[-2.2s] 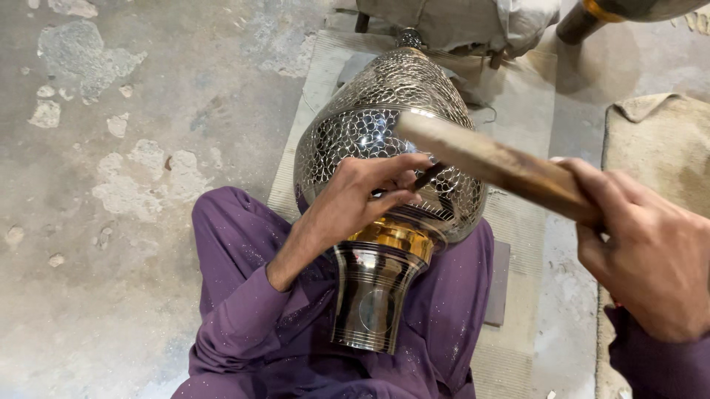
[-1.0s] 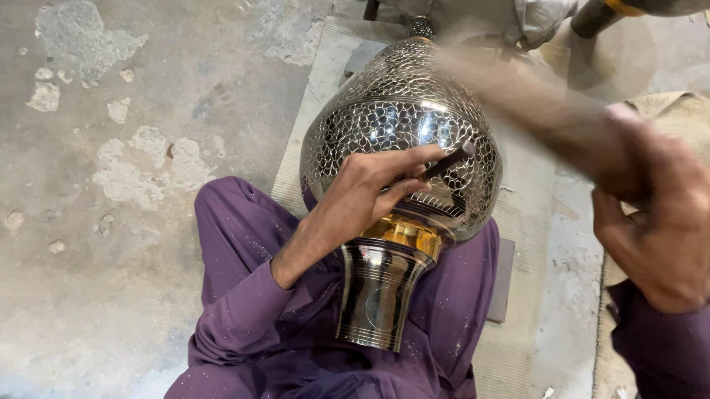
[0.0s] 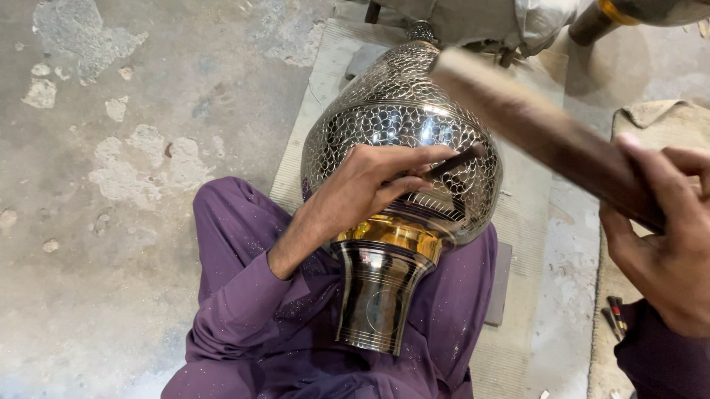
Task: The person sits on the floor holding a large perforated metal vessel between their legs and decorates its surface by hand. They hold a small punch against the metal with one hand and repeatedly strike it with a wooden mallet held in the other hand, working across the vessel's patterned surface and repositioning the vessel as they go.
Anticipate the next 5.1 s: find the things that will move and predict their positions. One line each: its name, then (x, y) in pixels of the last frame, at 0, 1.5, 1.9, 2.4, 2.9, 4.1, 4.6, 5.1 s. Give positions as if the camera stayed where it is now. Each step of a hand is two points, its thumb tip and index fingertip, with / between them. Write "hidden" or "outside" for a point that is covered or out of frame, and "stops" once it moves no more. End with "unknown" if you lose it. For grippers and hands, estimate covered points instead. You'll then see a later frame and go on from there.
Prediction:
small dark metal punch: (453, 163) (427, 165) (441, 161) (430, 161) (416, 167) (421, 159) (409, 161) (400, 168)
wooden mallet stick: (549, 139) (505, 152) (575, 105) (506, 130) (481, 139) (617, 88) (537, 80) (529, 136)
left hand: (424, 187)/(450, 152) (412, 185)/(426, 150) (415, 182)/(441, 146) (411, 184)/(427, 147) (402, 186)/(415, 152) (405, 179)/(421, 146) (397, 183)/(408, 148) (393, 190)/(398, 157)
right hand: (603, 207)/(635, 143) (583, 186)/(583, 126) (595, 176)/(646, 109) (587, 171)/(593, 108) (578, 167)/(568, 119) (587, 172)/(609, 122) (575, 150)/(576, 113) (585, 178)/(583, 105)

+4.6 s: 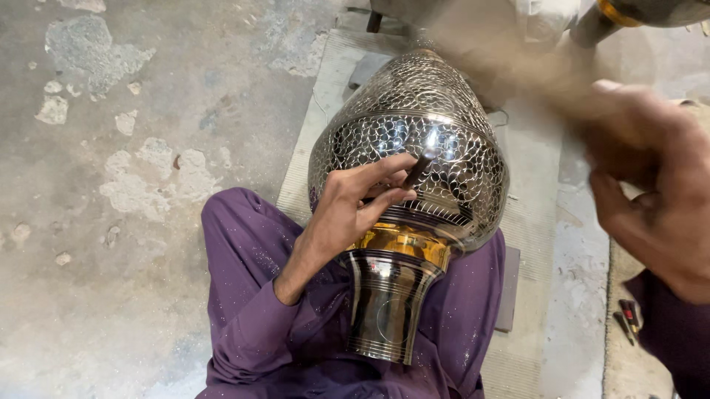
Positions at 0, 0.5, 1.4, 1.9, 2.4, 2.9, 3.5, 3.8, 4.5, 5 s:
small dark metal punch: (417, 171) (408, 178) (419, 167) (406, 172) (398, 174) (414, 166) (407, 168) (398, 170) (393, 168) (407, 169)
wooden mallet stick: (544, 89) (537, 144) (636, 99) (536, 89) (510, 138) (527, 134) (502, 129) (525, 112) (507, 150) (629, 83)
left hand: (406, 193)/(415, 158) (402, 199)/(406, 167) (405, 192)/(417, 156) (397, 194)/(404, 162) (394, 198)/(397, 163) (400, 190)/(409, 156) (398, 194)/(405, 157) (392, 193)/(397, 159) (393, 192)/(395, 158) (390, 192)/(403, 160)
right hand: (584, 157)/(585, 120) (596, 186)/(592, 114) (603, 165)/(592, 118) (597, 161)/(564, 109) (589, 173)/(577, 113) (616, 164)/(599, 110) (599, 177)/(570, 124) (587, 161)/(571, 115) (619, 184)/(586, 130) (597, 173)/(602, 116)

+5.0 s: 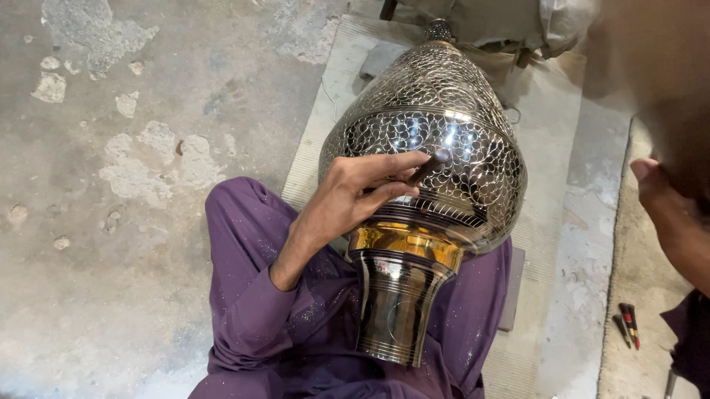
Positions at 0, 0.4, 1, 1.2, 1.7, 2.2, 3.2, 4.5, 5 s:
large patterned metal vessel: (422, 178) (422, 178) (422, 178) (422, 178) (422, 178) (421, 178) (423, 181) (441, 188) (441, 188)
small dark metal punch: (427, 168) (418, 167) (403, 171) (399, 174) (275, 124) (286, 115) (303, 100) (544, 209) (546, 221)
wooden mallet stick: (671, 89) (507, 132) (497, 133) (500, 148) (665, 121) (550, 200) (512, 227) (670, 287) (646, 226)
left hand: (408, 192)/(424, 159) (404, 191)/(413, 155) (395, 194)/(399, 162) (395, 195)/(395, 164) (302, 140)/(281, 114) (367, 139)/(384, 145) (302, 93)/(324, 108) (509, 221)/(554, 197) (505, 224)/(550, 207)
right hand: (626, 181)/(639, 122) (614, 166)/(605, 114) (627, 164)/(597, 104) (622, 184)/(601, 115) (592, 221)/(607, 195) (525, 235)/(522, 212) (498, 231)/(488, 224) (549, 296)/(568, 287) (561, 282)/(580, 279)

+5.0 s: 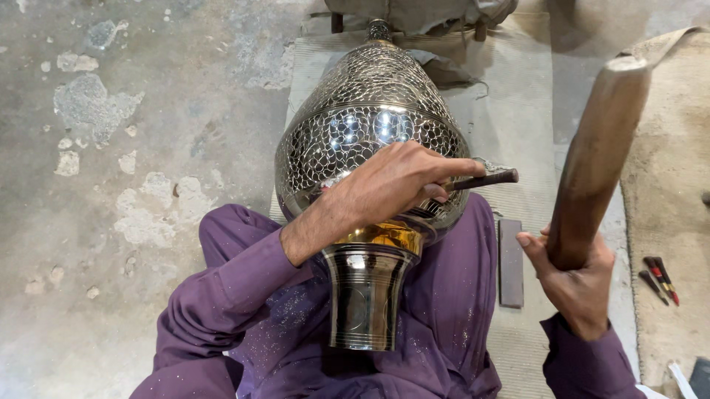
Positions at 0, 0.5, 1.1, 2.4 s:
wooden mallet stick: (593, 164) (619, 174) (582, 213) (593, 158)
right hand: (525, 240)/(545, 233) (554, 232)/(580, 228) (545, 243)/(566, 228) (553, 233)/(594, 214)

